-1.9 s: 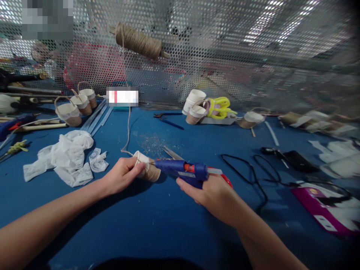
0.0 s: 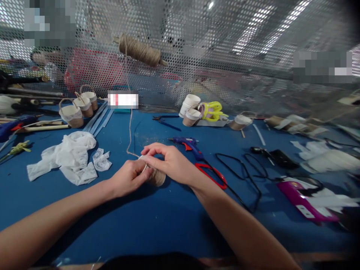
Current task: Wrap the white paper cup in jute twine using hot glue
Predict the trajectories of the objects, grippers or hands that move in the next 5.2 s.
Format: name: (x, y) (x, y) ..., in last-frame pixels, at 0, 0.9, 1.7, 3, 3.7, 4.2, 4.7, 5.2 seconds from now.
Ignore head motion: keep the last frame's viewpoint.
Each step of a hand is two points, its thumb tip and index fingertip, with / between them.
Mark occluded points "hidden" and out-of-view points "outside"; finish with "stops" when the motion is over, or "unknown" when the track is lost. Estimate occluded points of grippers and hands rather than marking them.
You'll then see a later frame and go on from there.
twine-wrapped white paper cup: (155, 175) (155, 171) (158, 174) (159, 176) (150, 158) stops
jute twine strand: (130, 140) (136, 133) (143, 136) (143, 138) (135, 140) stops
left hand: (151, 169)/(142, 179) (150, 159)/(148, 173) (153, 164)/(149, 179) (150, 168)/(147, 185) (145, 159)/(153, 164) (146, 160)/(150, 166) (146, 161)/(149, 167) (147, 165)/(148, 172)
right hand: (147, 158)/(147, 163) (155, 147)/(157, 151) (162, 153)/(167, 159) (156, 156)/(160, 163) (155, 160)/(153, 147) (153, 163)/(152, 149) (153, 164)/(152, 150) (155, 163)/(152, 152)

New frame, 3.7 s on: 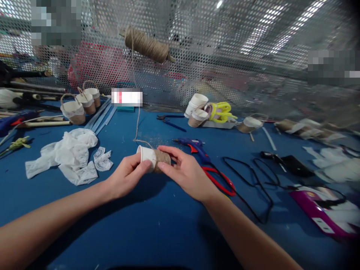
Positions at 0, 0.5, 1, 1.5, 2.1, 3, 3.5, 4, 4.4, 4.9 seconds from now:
twine-wrapped white paper cup: (154, 160) (154, 161) (154, 161) (154, 161) (154, 165) (156, 168) (152, 164) (151, 159) (151, 162) (160, 173)
left hand: (149, 161)/(156, 166) (149, 162)/(154, 168) (150, 163)/(152, 169) (150, 168)/(151, 175) (152, 173)/(154, 179) (148, 163)/(152, 170) (148, 155)/(154, 162) (148, 152)/(152, 157) (150, 156)/(154, 160) (155, 175)/(159, 181)
right hand: (159, 163)/(157, 148) (157, 166)/(156, 150) (157, 166)/(155, 152) (159, 166)/(156, 153) (161, 165)/(157, 155) (175, 147)/(171, 145) (160, 161)/(160, 147) (156, 170)/(157, 147) (175, 158)/(174, 166) (176, 156)/(171, 157)

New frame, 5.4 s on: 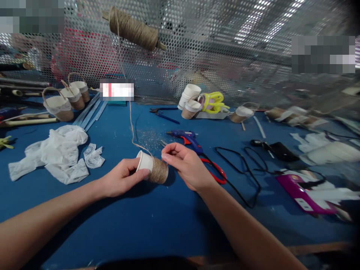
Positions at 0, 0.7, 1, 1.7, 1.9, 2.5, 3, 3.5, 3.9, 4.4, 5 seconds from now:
twine-wrapped white paper cup: (152, 168) (152, 165) (151, 171) (143, 163) (144, 163) (147, 157) (144, 158) stops
blue hot glue gun: (187, 138) (187, 138) (187, 138) (187, 138) (188, 137) (188, 146) (182, 162) (180, 164) (181, 163) stops
left hand: (148, 171)/(148, 179) (147, 168)/(148, 176) (148, 165)/(136, 178) (141, 149)/(141, 164) (141, 149)/(141, 163) (142, 153)/(146, 163) (142, 149)/(149, 157) (141, 149)/(148, 158) (142, 150)/(146, 159) (141, 150)/(147, 159) (142, 151)/(146, 162)
right hand: (162, 155)/(164, 153) (160, 146)/(153, 153) (146, 147)/(133, 152) (194, 130)/(195, 132) (188, 145)/(195, 142) (176, 159)/(173, 158) (173, 172)/(174, 173) (173, 175)/(169, 175) (184, 173)/(169, 173) (184, 170)/(172, 172) (182, 172)/(173, 172)

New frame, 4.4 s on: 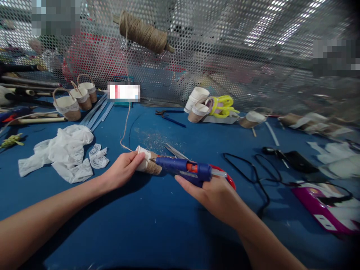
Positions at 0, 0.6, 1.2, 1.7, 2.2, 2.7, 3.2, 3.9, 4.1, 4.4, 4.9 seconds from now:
blue hot glue gun: (188, 169) (190, 168) (191, 165) (192, 164) (192, 165) (193, 166) (193, 164) (194, 167) (194, 171) (194, 166) (191, 174)
left hand: (146, 153)/(152, 163) (146, 154)/(150, 166) (146, 156)/(148, 168) (146, 156)/(149, 167) (147, 157)/(149, 169) (147, 157)/(151, 168) (147, 158)/(149, 170) (147, 157)/(150, 169) (148, 156)/(152, 166) (147, 156)/(149, 168) (148, 156)/(149, 169)

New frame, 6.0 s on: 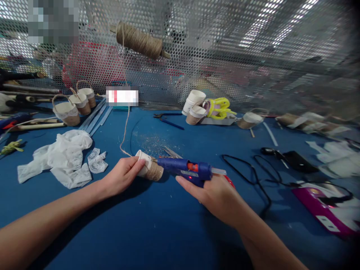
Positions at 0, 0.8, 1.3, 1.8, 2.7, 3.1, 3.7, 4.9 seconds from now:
twine-wrapped white paper cup: (149, 167) (148, 164) (147, 166) (148, 165) (153, 169) (154, 170) (152, 167) (156, 184)
blue hot glue gun: (188, 170) (187, 176) (186, 177) (191, 176) (201, 170) (203, 170) (205, 166) (192, 143)
left hand: (145, 160)/(148, 172) (145, 156)/(151, 165) (145, 156)/(150, 167) (144, 159)/(149, 167) (143, 172)/(150, 179) (144, 174)/(150, 180) (144, 169)/(147, 178) (150, 175)/(148, 185)
right hand: (187, 177)/(176, 180) (188, 182)/(177, 185) (180, 181)/(178, 186) (183, 183)/(181, 184) (189, 182)/(198, 191) (191, 182)/(195, 187) (189, 176)/(195, 188) (128, 170)/(130, 171)

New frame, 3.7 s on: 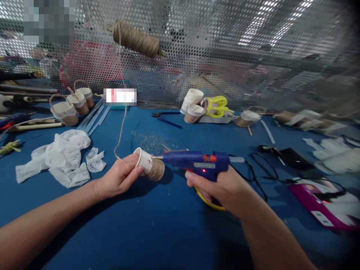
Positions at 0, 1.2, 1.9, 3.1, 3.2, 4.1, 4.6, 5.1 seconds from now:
twine-wrapped white paper cup: (150, 165) (153, 181) (157, 179) (158, 178) (159, 177) (147, 161) (151, 165) (151, 165)
blue hot glue gun: (200, 163) (187, 140) stops
jute twine strand: (119, 139) (125, 141) (141, 128) (141, 129) (140, 128) (133, 133) stops
left hand: (141, 167)/(145, 176) (147, 173)/(146, 183) (150, 170)/(150, 182) (146, 176)/(151, 187) (147, 176)/(152, 187) (131, 140)/(133, 147) (135, 145)/(132, 153) (139, 150)/(137, 154)
right hand: (186, 174)/(192, 185) (126, 168)/(127, 169) (158, 154)/(160, 155) (154, 156)/(159, 162) (154, 156)/(158, 161) (154, 171)/(152, 151) (159, 176)/(157, 158) (159, 176)/(157, 158)

